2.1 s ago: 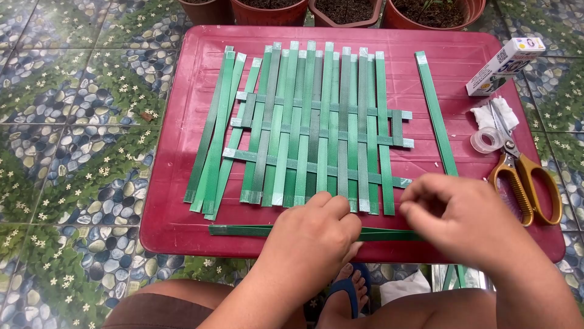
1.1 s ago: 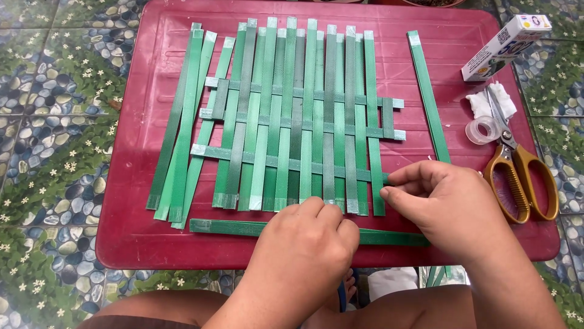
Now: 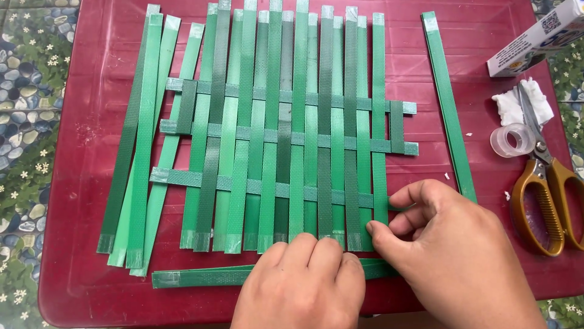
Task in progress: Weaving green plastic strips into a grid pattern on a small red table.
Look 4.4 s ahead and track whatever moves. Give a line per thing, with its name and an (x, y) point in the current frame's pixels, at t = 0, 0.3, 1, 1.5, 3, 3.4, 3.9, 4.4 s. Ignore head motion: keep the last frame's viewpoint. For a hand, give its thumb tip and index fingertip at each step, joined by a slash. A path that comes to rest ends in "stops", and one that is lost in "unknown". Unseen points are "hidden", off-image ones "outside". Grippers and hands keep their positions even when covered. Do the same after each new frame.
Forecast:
woven green strip grid: (285, 128) (285, 129) (282, 129) (281, 130) (281, 141) stops
dark green plastic strip: (290, 273) (290, 273) (294, 270) (299, 268) (304, 270) (297, 263) (289, 258) (289, 253)
left hand: (337, 244)/(334, 280) (335, 244)/(331, 283) (329, 251)/(331, 282) (324, 251)/(329, 282) (332, 277)/(320, 274) (334, 272)/(333, 247) (327, 264)/(328, 245) (326, 263)/(330, 244)
right hand: (376, 222)/(398, 207) (383, 225)/(401, 210) (391, 234)/(398, 225) (388, 221)/(397, 241) (383, 216)/(412, 236) (383, 217)/(404, 234) (415, 200)/(425, 222) (442, 196)/(418, 204)

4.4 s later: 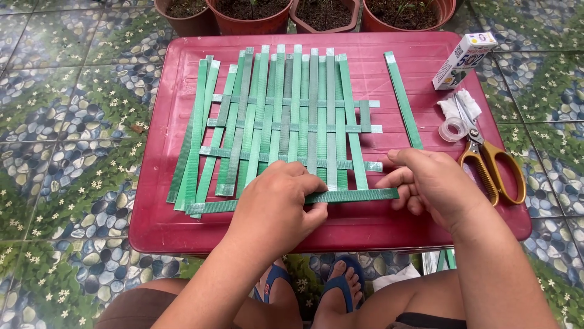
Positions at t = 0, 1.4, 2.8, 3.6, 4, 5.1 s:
right hand: (391, 155)/(381, 167) (367, 173)/(344, 175) (365, 169)/(344, 175) (358, 182)/(341, 183) (358, 180)/(342, 183) (360, 181)/(344, 175)

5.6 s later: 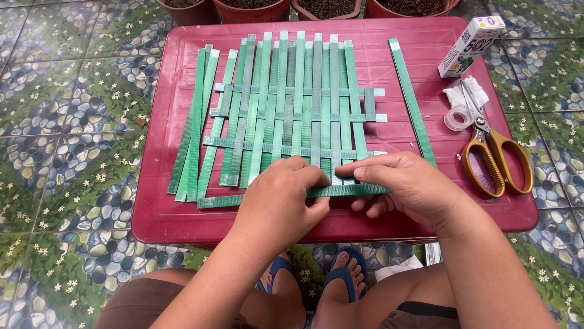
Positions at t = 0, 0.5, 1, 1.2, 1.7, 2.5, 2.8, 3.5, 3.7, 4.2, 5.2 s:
dark green plastic strip: (297, 195) (299, 184) (297, 185) (298, 184) (296, 184) (295, 179) (295, 178) (296, 176) (297, 176) (296, 177) (289, 180)
left hand: (321, 199)/(324, 186) (320, 188)/(323, 177) (320, 186)/(322, 178) (320, 185)/(323, 178) (315, 186)/(317, 179) (312, 182)/(315, 177) (313, 181)/(316, 176) (319, 184)/(316, 172) (317, 186)/(316, 169) (289, 182)/(290, 168) (208, 186)/(220, 167)
right hand: (357, 174)/(340, 170) (360, 173)/(344, 171) (371, 175)/(360, 158) (409, 150)/(402, 140) (366, 167)/(362, 153) (356, 185)/(353, 160) (355, 186)/(351, 166) (356, 185)/(352, 167) (355, 185)/(352, 167) (355, 184)/(349, 165) (294, 194)/(290, 169)

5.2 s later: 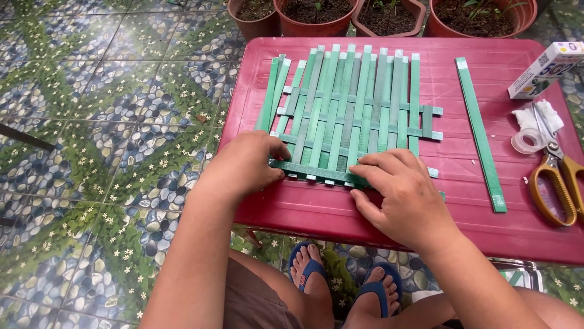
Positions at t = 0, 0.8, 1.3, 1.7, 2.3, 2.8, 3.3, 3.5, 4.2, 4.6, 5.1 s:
woven green strip grid: (350, 117) (368, 123) (370, 128) (370, 126) (369, 126) (369, 127) (369, 128) (367, 129) stops
dark green plastic strip: (350, 178) (382, 184) (389, 192) (390, 191) (390, 194) (390, 197) (389, 198) (389, 198) (387, 195) stops
left hand: (276, 174)/(286, 160) (314, 190)/(315, 178) (306, 203)/(317, 182) (307, 187)/(315, 173) (314, 183)/(314, 169) (312, 182)/(310, 169) (311, 180)/(310, 168) (313, 182)/(311, 170) (311, 187)/(312, 175) (314, 183)/(314, 175) (315, 189)/(322, 181)
right hand: (355, 191)/(353, 167) (375, 187)/(374, 163) (345, 198)/(343, 179) (338, 198)/(338, 187) (334, 202)/(335, 193) (334, 206)/(336, 198) (333, 208)/(337, 201) (333, 208)/(338, 200) (330, 203)/(333, 197) (335, 202)/(337, 195) (336, 201)/(339, 196)

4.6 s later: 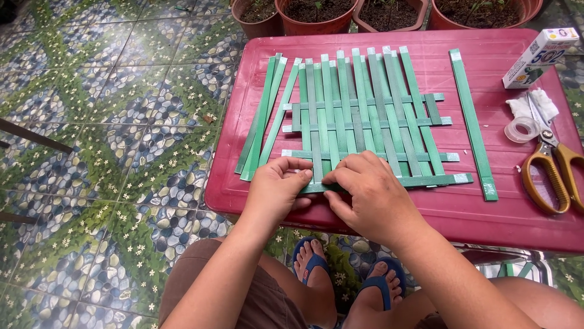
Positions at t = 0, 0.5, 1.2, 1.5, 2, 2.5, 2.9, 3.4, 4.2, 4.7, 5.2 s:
left hand: (308, 175)/(309, 168) (308, 181)/(316, 173) (316, 175)/(318, 163) (318, 179)/(321, 165) (316, 176)/(318, 162) (315, 175)/(316, 162) (317, 172)/(315, 161) (314, 179)/(316, 166) (299, 167)/(293, 170) (316, 171)/(310, 173) (327, 177)/(313, 173)

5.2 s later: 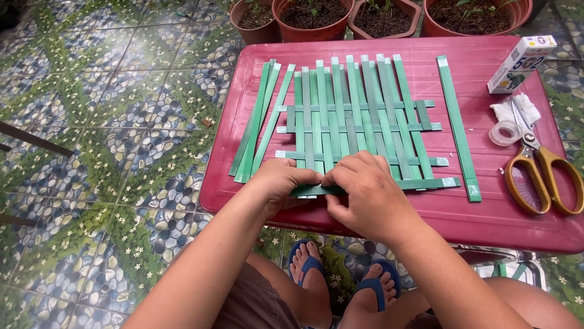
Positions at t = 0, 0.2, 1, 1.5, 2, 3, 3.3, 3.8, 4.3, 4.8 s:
left hand: (323, 178)/(309, 175) (321, 176)/(312, 171) (315, 175)/(314, 168) (316, 175)/(314, 169) (317, 175)/(311, 171) (316, 172)/(312, 167) (314, 170)/(313, 165) (314, 170)/(311, 165) (318, 174)/(311, 169) (317, 167)/(312, 167)

